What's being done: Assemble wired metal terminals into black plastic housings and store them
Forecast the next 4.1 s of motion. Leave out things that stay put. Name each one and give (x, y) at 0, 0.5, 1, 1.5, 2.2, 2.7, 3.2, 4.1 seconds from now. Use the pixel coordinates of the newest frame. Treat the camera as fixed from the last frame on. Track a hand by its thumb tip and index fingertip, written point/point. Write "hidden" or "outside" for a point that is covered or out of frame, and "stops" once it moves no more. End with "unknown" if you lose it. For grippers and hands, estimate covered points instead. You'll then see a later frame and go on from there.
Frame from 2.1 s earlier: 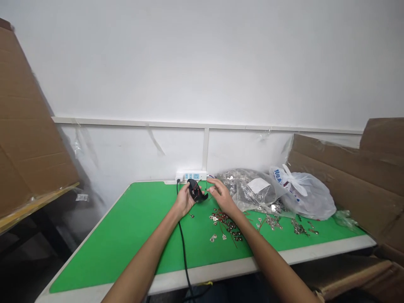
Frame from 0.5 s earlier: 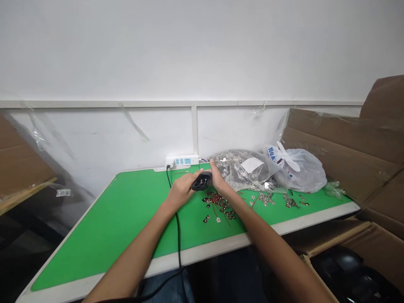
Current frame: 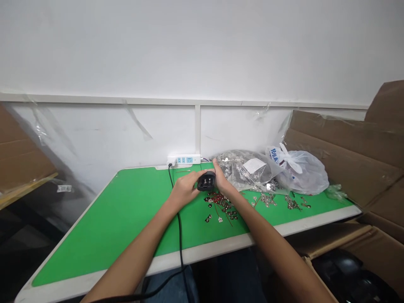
black plastic housing: (206, 181) (204, 184) (204, 183) (215, 178) (237, 162) (219, 173) (210, 175) (195, 162)
left hand: (200, 183)/(209, 172) (199, 181)/(208, 171) (205, 185)/(209, 175) (207, 185)/(207, 173) (209, 185)/(208, 178) (201, 172)/(202, 168) (202, 171)/(199, 187) (201, 170)/(198, 171)

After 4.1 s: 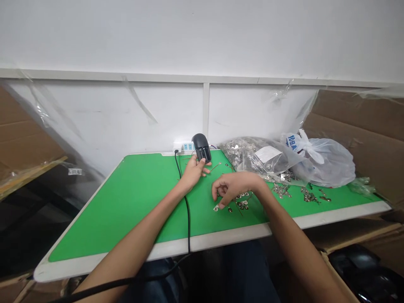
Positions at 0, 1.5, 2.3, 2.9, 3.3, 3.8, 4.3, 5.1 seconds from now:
black plastic housing: (202, 148) (211, 164) (209, 149) (208, 154) (209, 154) (210, 154) (204, 147) (199, 149)
left hand: (208, 157)/(205, 158) (211, 160)/(212, 165) (211, 164)/(206, 157) (205, 157)/(201, 158) (205, 157)/(201, 159) (205, 156)/(202, 160) (205, 159)/(202, 153) (207, 156)/(203, 145)
right hand: (221, 210)/(217, 203) (211, 160)/(209, 160) (209, 164)/(207, 166) (208, 165)/(206, 160) (206, 166)/(205, 163) (205, 167)/(203, 166) (205, 166)/(205, 163) (205, 162)/(210, 156)

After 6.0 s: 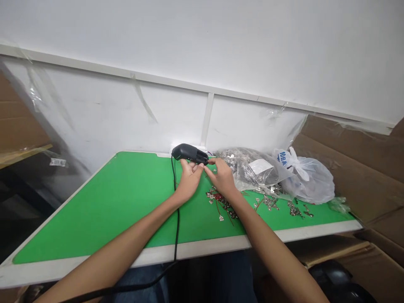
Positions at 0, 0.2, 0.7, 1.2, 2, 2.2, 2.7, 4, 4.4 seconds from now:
black plastic housing: (190, 154) (190, 155) (194, 156) (196, 159) (196, 163) (196, 165) (195, 169) (188, 162) (190, 159)
left hand: (204, 164)/(193, 159) (207, 167)/(194, 162) (215, 175)/(203, 164) (216, 178)/(207, 162) (210, 168)/(203, 162) (209, 167)/(193, 153) (208, 168)/(202, 156) (203, 163)/(197, 155) (194, 155)/(202, 160)
right hand: (205, 166)/(206, 164) (206, 166)/(206, 163) (208, 166)/(208, 163) (209, 166)/(209, 162) (210, 167)/(207, 164) (210, 168)/(206, 163) (212, 170)/(209, 163) (205, 169)/(207, 160) (196, 179)/(203, 158)

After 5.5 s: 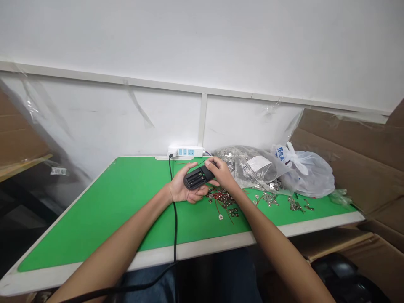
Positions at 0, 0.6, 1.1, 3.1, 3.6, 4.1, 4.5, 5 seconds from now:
black plastic housing: (199, 176) (215, 165) (215, 166) (219, 166) (219, 166) (220, 170) (222, 177) (224, 179)
left hand: (197, 162)/(216, 185) (193, 155)/(203, 160) (209, 175)/(208, 164) (206, 177)/(211, 174) (206, 177)/(211, 174) (211, 181)/(212, 172) (221, 188)/(219, 182) (222, 191)/(221, 186)
right hand: (205, 162)/(206, 166) (226, 149)/(218, 162) (215, 157)/(204, 167) (239, 147)/(221, 158) (238, 147)/(221, 157) (231, 146)/(215, 162) (219, 149)/(216, 169) unknown

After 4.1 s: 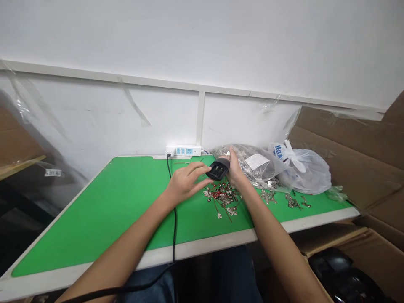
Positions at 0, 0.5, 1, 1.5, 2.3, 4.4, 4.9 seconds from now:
black plastic housing: (218, 169) (220, 176) (222, 178) (221, 176) (215, 166) hidden hidden
left hand: (209, 180)/(210, 171) (219, 187)/(217, 181) (221, 190)/(220, 185) (220, 189)/(220, 184) (212, 178)/(208, 162) unknown
right hand: (228, 145)/(214, 161) (217, 148)/(214, 168) unknown

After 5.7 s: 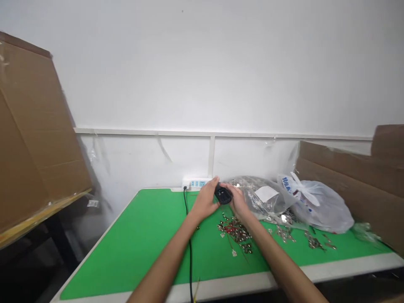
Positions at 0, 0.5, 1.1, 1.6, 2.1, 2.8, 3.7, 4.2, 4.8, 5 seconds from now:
black plastic housing: (223, 194) (215, 196) (212, 192) (209, 191) (213, 197) (212, 194) (214, 194) stops
wired metal terminal: (198, 227) (198, 227) (198, 227) (197, 231) (200, 230) (204, 227) (218, 196) stops
left hand: (219, 201)/(219, 181) (215, 201)/(219, 188) (213, 194)/(210, 179) (209, 193)/(209, 181) (208, 200)/(215, 186) (211, 197)/(215, 188) (216, 198)/(215, 193) (217, 199)/(216, 194) stops
right hand: (226, 185)/(222, 186) (222, 188)/(218, 189) (207, 220)/(206, 220) (200, 233)/(196, 232) (201, 232)/(197, 230) (205, 225)/(207, 228) (218, 196)/(221, 191) stops

